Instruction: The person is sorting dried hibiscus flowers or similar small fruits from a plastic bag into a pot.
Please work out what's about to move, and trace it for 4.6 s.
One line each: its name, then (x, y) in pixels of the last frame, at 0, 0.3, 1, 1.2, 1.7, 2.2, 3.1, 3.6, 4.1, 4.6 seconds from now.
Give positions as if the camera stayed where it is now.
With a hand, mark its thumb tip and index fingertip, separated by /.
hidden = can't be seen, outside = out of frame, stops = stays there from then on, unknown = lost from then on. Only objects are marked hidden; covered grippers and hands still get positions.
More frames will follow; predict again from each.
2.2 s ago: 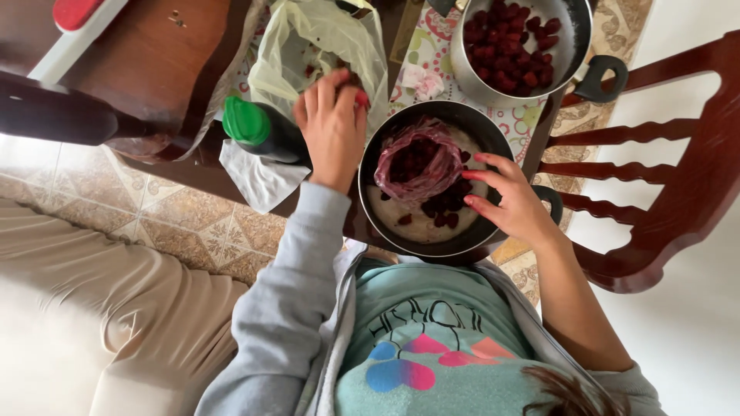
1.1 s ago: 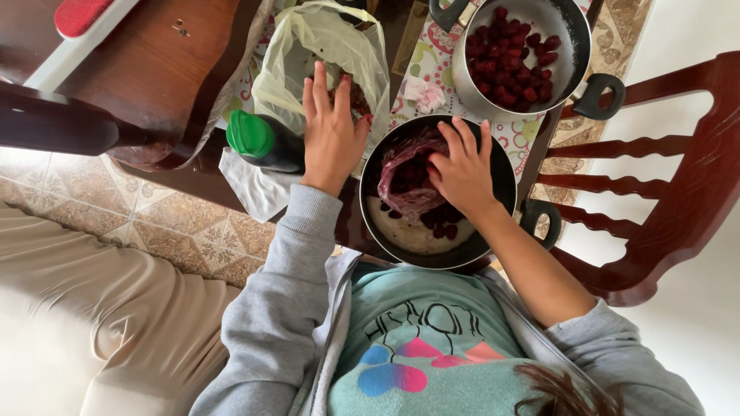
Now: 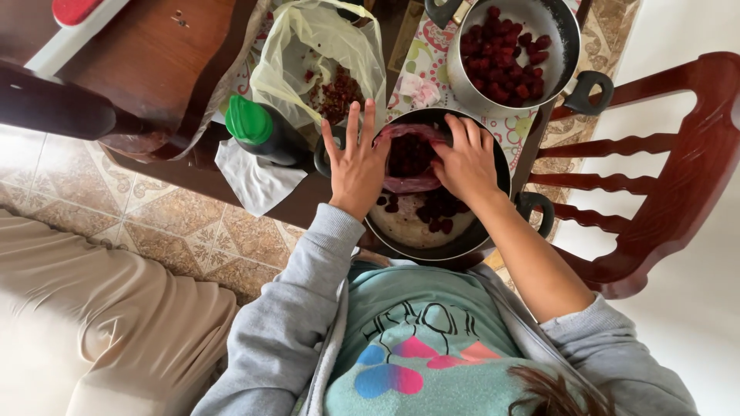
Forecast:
pink plastic bag of berries: (409, 157) (401, 153) (384, 154) (383, 155) (385, 154) (387, 155) (414, 143) stops
dark red berry: hidden hidden hidden hidden hidden (402, 143) (416, 152) (428, 149) (447, 145) (454, 135)
left hand: (383, 149)/(385, 136) (370, 146)/(374, 128) (363, 165)/(357, 132) (368, 165)/(363, 134) (369, 169)/(362, 143) (376, 170)/(375, 146) (409, 166)/(405, 144) (408, 158)/(410, 140) (393, 146)/(391, 131) (336, 97)/(320, 79)
right hand: (436, 167)/(435, 148) (425, 156)/(418, 141) (400, 147)/(405, 142) (392, 145)/(402, 139) (395, 151)/(401, 132) (400, 157)/(406, 139) (432, 159)/(429, 148) (429, 162)/(427, 138) (446, 162)/(443, 135) (455, 149)/(452, 124)

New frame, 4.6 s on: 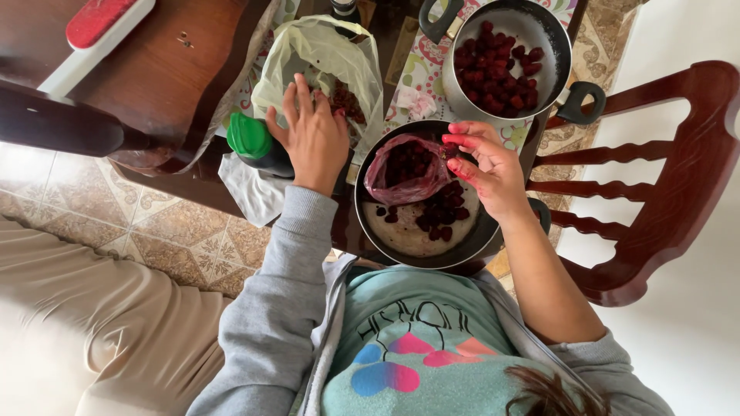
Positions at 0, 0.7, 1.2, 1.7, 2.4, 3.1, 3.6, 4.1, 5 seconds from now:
dark red berry: (450, 151) (449, 149) (454, 152) (449, 148) (445, 158) (471, 166) (479, 165) (475, 169) hidden
left hand: (336, 115)/(321, 98) (408, 138)/(414, 106) (437, 163)/(448, 147) (435, 157)/(439, 142) (430, 166)/(431, 146) (347, 89)/(336, 89) (336, 90)/(328, 81) (330, 89)/(324, 79) (396, 211)/(395, 208)
right hand: (451, 165)/(448, 141) (459, 159)/(447, 138) (467, 162)/(453, 148) (461, 151)/(451, 137) (457, 160)/(445, 147) (487, 172)/(470, 158) (494, 168)/(480, 153) (490, 173)/(478, 160) (427, 175)/(431, 167)

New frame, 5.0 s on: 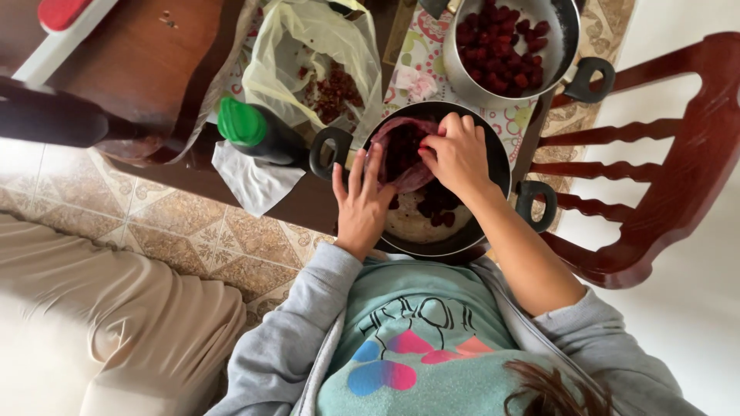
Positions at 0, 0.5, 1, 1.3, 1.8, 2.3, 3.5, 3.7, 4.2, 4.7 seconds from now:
pink plastic bag of berries: (404, 153) (391, 160) (389, 168) (405, 151) stops
dark red berry: hidden hidden (420, 132) (416, 164) (419, 154) (419, 156) (418, 163) (419, 165) (422, 165) (426, 163)
left hand: (390, 193)/(389, 190) (396, 203)/(402, 191) (396, 195)/(389, 177) (418, 177)/(402, 157) (419, 172)/(401, 156) (418, 173)/(403, 157) (415, 172)/(407, 163) (414, 169)/(406, 164) (418, 169)/(410, 166) (422, 174)/(406, 160)
right hand: (422, 156)/(425, 147) (409, 135)/(414, 136) (418, 141)/(422, 134) (429, 169)/(432, 159) (428, 156)/(417, 140) (430, 151)/(430, 143) (433, 162)/(426, 153) (431, 168)/(428, 156) (435, 167)/(431, 159) (433, 163)/(435, 154)

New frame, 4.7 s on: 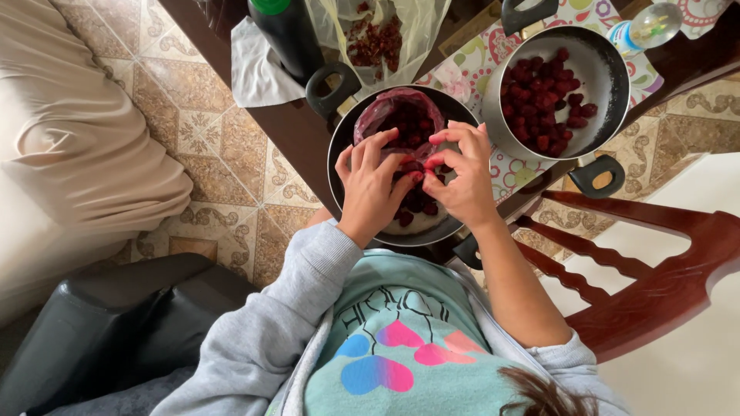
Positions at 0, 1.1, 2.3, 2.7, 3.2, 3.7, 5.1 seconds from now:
dark red berry: (421, 172) (421, 164) (426, 164) (420, 164) (404, 179) (407, 169) hidden
left hand: (411, 179)/(405, 158) (415, 163)/(425, 160) (418, 168)/(423, 163) (417, 170)/(426, 174) (407, 189)/(408, 172) (405, 178)/(412, 175) (437, 65)/(436, 62)
right hand: (427, 176)/(434, 169) (432, 180)/(438, 165) (437, 177)/(442, 171) (460, 163)/(459, 157) (440, 52)/(440, 41) (446, 66)/(451, 57) (483, 229)/(476, 221)

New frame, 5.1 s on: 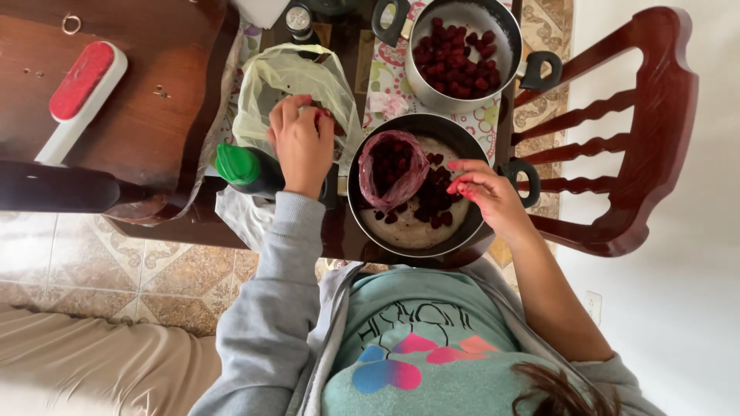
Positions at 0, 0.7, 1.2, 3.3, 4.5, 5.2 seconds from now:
pink plastic bag of berries: (392, 169) (392, 169) (392, 169) (392, 169) (415, 160) (388, 172)
left hand: (324, 118)/(322, 116) (301, 116)/(293, 103) (316, 103)/(308, 99) outside (394, 215)/(397, 190) (382, 220)/(379, 197)
right hand: (463, 188)/(453, 187) (331, 103)/(341, 96) (355, 123)/(337, 95) (622, 116)/(488, 52) (435, 183)/(443, 175) (410, 170)/(407, 159)

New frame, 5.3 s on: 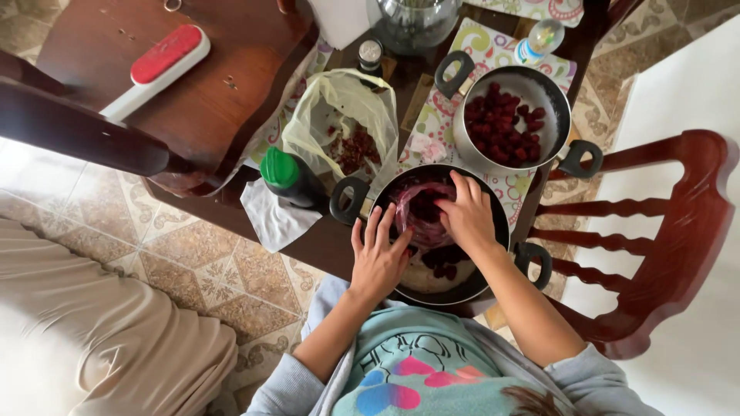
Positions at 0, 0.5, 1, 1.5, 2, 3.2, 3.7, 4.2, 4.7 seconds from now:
dark red berry: hidden hidden (435, 228) (449, 222) (445, 221) (446, 218) (463, 218) (464, 209) (481, 213)
left hand: (406, 252)/(410, 230) (421, 254)/(426, 230) (423, 241)/(425, 214) (437, 236)/(438, 218) (440, 227)/(435, 216) (425, 219)/(430, 212) (377, 152)/(381, 142) (351, 123)/(355, 97) (362, 137)/(356, 130)
right hand: (443, 213)/(438, 201) (439, 216)/(443, 201) (439, 228)/(445, 219) (451, 227)/(450, 215) (452, 232)/(455, 214) (446, 231)/(449, 212) (458, 231)/(460, 210) (460, 219)/(466, 200) (475, 229)/(482, 203)

